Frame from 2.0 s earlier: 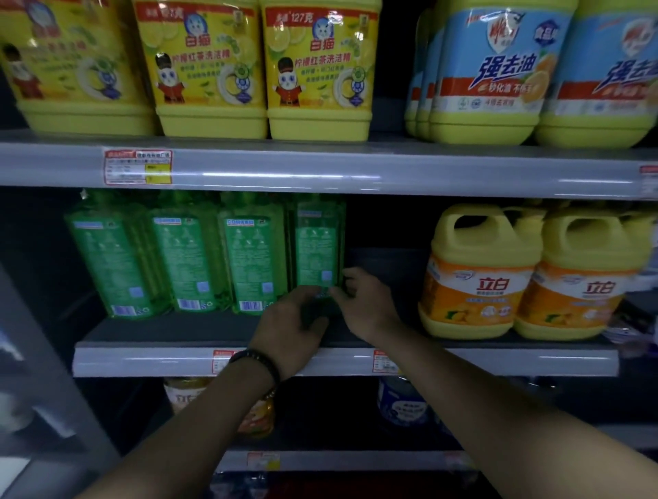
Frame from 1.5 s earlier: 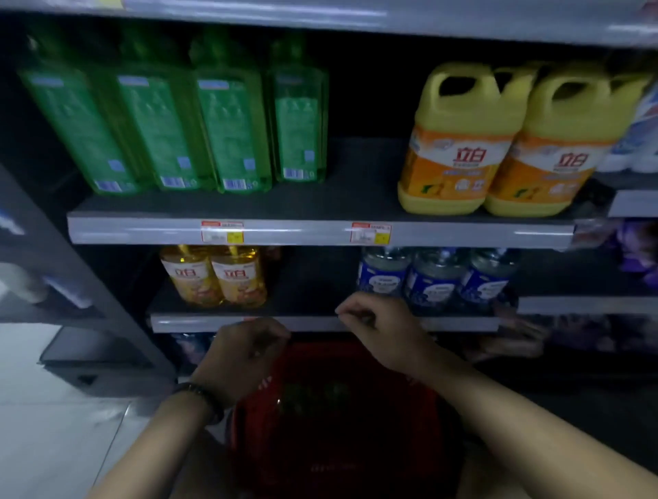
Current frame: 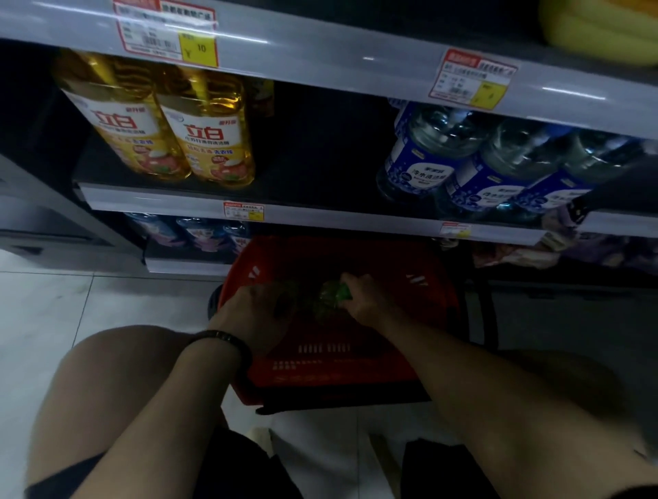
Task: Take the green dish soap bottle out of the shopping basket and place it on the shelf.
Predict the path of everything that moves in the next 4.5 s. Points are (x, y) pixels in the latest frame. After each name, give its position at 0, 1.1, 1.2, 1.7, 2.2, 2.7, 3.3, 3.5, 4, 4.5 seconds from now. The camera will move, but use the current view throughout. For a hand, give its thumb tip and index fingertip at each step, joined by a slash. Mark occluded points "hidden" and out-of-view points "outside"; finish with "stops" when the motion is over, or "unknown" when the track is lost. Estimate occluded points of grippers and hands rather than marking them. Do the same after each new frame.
left hand: (291, 302)/(287, 293) (454, 349)/(405, 244) (454, 280)/(410, 173) unknown
right hand: (340, 302)/(340, 282) (620, 285)/(566, 77) (575, 322)/(524, 107) outside outside outside (439, 67)/(433, 73) (382, 236)/(380, 236) (308, 318)/(310, 298) (297, 298)/(285, 280)

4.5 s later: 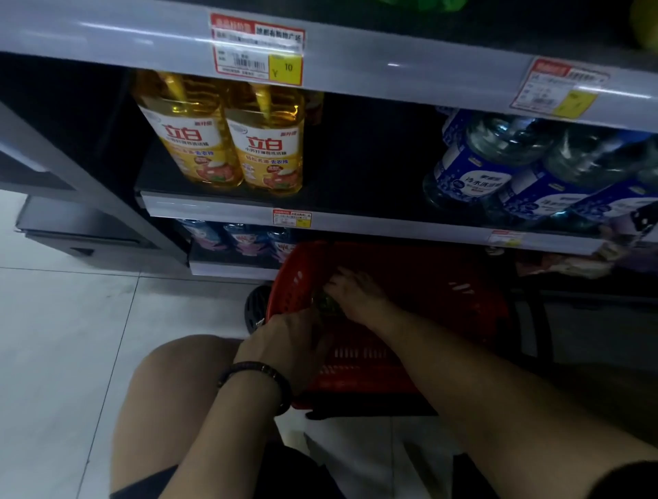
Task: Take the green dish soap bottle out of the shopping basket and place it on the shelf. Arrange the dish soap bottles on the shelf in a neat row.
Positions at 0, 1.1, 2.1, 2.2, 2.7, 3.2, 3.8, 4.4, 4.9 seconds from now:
green dish soap pump bottle: (328, 303) (387, 357) outside outside outside outside outside outside outside
left hand: (331, 332)/(324, 327) (351, 380)/(332, 314) unknown
right hand: (339, 304)/(326, 285) (407, 360)/(392, 333) unknown

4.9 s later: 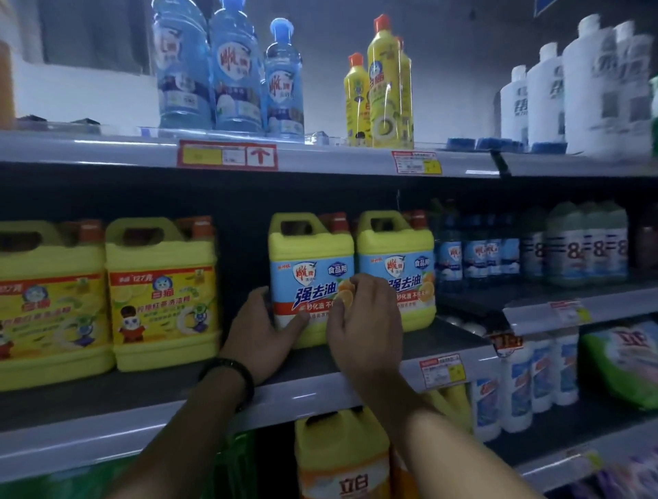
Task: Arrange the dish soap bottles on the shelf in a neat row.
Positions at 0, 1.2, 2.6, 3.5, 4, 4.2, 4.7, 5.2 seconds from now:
yellow jug with blue label: (397, 270) (397, 270) (396, 271) (415, 273) (396, 275) stops
left hand: (307, 313)/(280, 288) (304, 323)/(286, 292) (364, 333)/(357, 289) (372, 333)/(385, 303) (379, 335)/(377, 280) (376, 335)/(368, 289) (376, 335)/(375, 303) (246, 334)/(241, 314)
right hand: (342, 298)/(355, 284) (321, 313)/(340, 278) (407, 275)/(440, 248) (400, 284)/(439, 276) (402, 315)/(428, 281) (389, 317)/(427, 258) (374, 304)/(427, 253) (330, 309)/(340, 290)

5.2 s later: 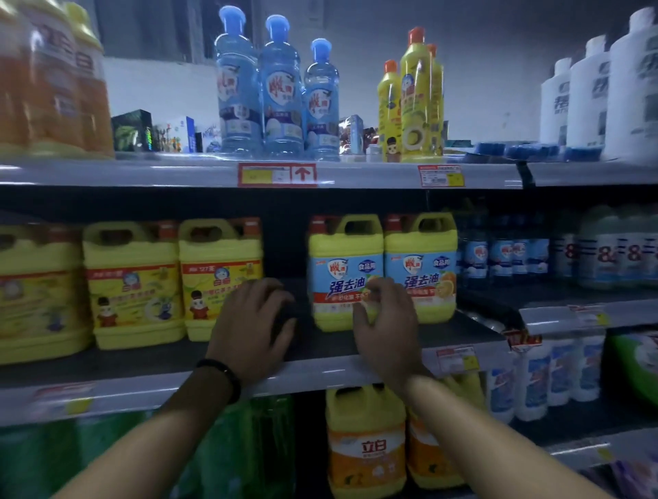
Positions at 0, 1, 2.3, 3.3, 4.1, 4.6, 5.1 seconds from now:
left hand: (289, 320)/(284, 303) (214, 327)/(201, 289) (193, 315)/(193, 296) (120, 309)/(111, 287) (114, 308)/(116, 304) (136, 339)/(109, 295) (62, 325)/(37, 307)
right hand: (358, 303)/(367, 286) (220, 332)/(250, 282) (222, 327)/(225, 278) (154, 338)/(172, 288) (98, 356)/(146, 318) (140, 336)/(177, 281) (146, 327)/(184, 279)

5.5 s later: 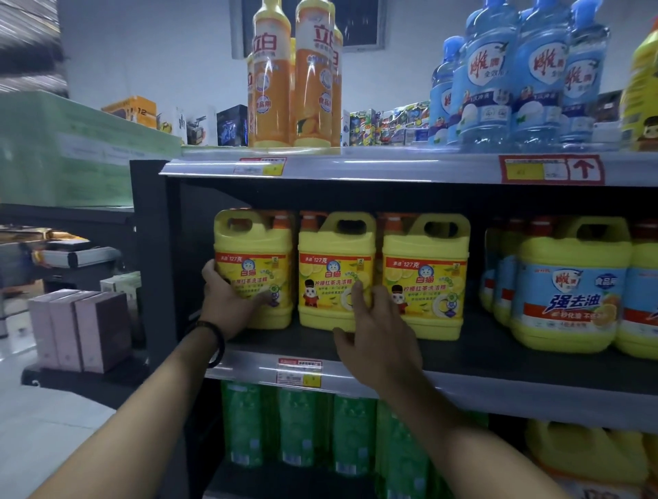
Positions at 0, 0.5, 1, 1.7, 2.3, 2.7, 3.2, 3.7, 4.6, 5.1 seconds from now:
yellow jug with cartoon label: (425, 276) (425, 276) (425, 276) (425, 276) (425, 276) (424, 275) (418, 274) (413, 275) (406, 276) (406, 276)
yellow jug with cartoon label: (253, 269) (252, 273) (275, 280) (256, 271) (260, 268) (256, 266) (256, 266) (256, 266) (256, 266) hidden
yellow jug with orange label: (586, 463) (586, 463) (586, 463) (586, 463) (586, 463) (586, 463) (586, 463) (586, 463) (586, 463) (601, 485)
left hand: (273, 299)/(222, 261) (271, 290)/(221, 274) (274, 300)/(258, 292) (260, 292)/(237, 277) (264, 299)/(247, 269) (337, 296)/(313, 260) (355, 303)/(334, 259) (340, 312)/(328, 277) outside outside/(549, 462)
right hand: (337, 324)/(361, 279) (333, 326)/(350, 281) (328, 324)/(340, 286) (260, 298)/(296, 252) (277, 300)/(284, 285) (415, 303)/(462, 261) (398, 331)/(439, 256) (428, 334)/(440, 272) outside outside

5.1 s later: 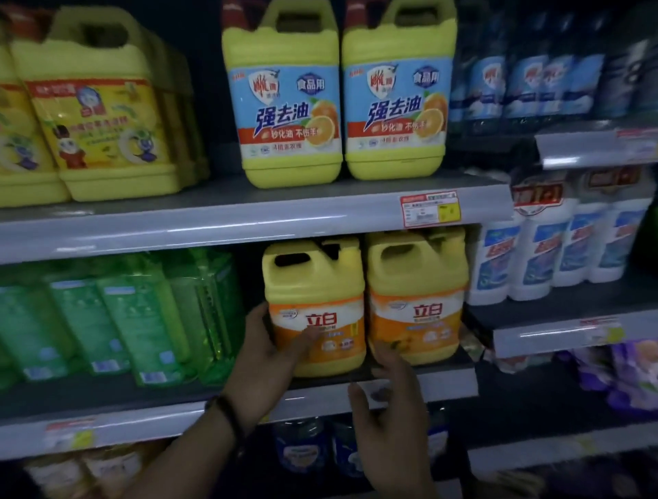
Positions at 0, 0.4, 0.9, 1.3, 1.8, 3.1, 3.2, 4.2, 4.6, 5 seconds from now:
yellow jug with orange label: (416, 298) (416, 298) (416, 298) (416, 298) (416, 298) (416, 298) (416, 298) (444, 332) (505, 375) (479, 372)
left hand: (313, 330)/(283, 300) (295, 308)/(291, 301) (290, 330)/(303, 311) (287, 326)/(302, 327) (286, 273)/(314, 278) (371, 353)/(352, 320) (402, 350)/(382, 307) (446, 336)/(432, 306) (474, 354)/(474, 325) (458, 367)/(435, 335)
right hand: (350, 377)/(375, 336) (307, 387)/(336, 336) (288, 374)/(339, 312) (304, 367)/(351, 315) (334, 369)/(360, 329) (442, 352)/(469, 329) (453, 353)/(482, 328) (457, 353)/(508, 311) (460, 414)/(491, 340) (492, 435)/(489, 357)

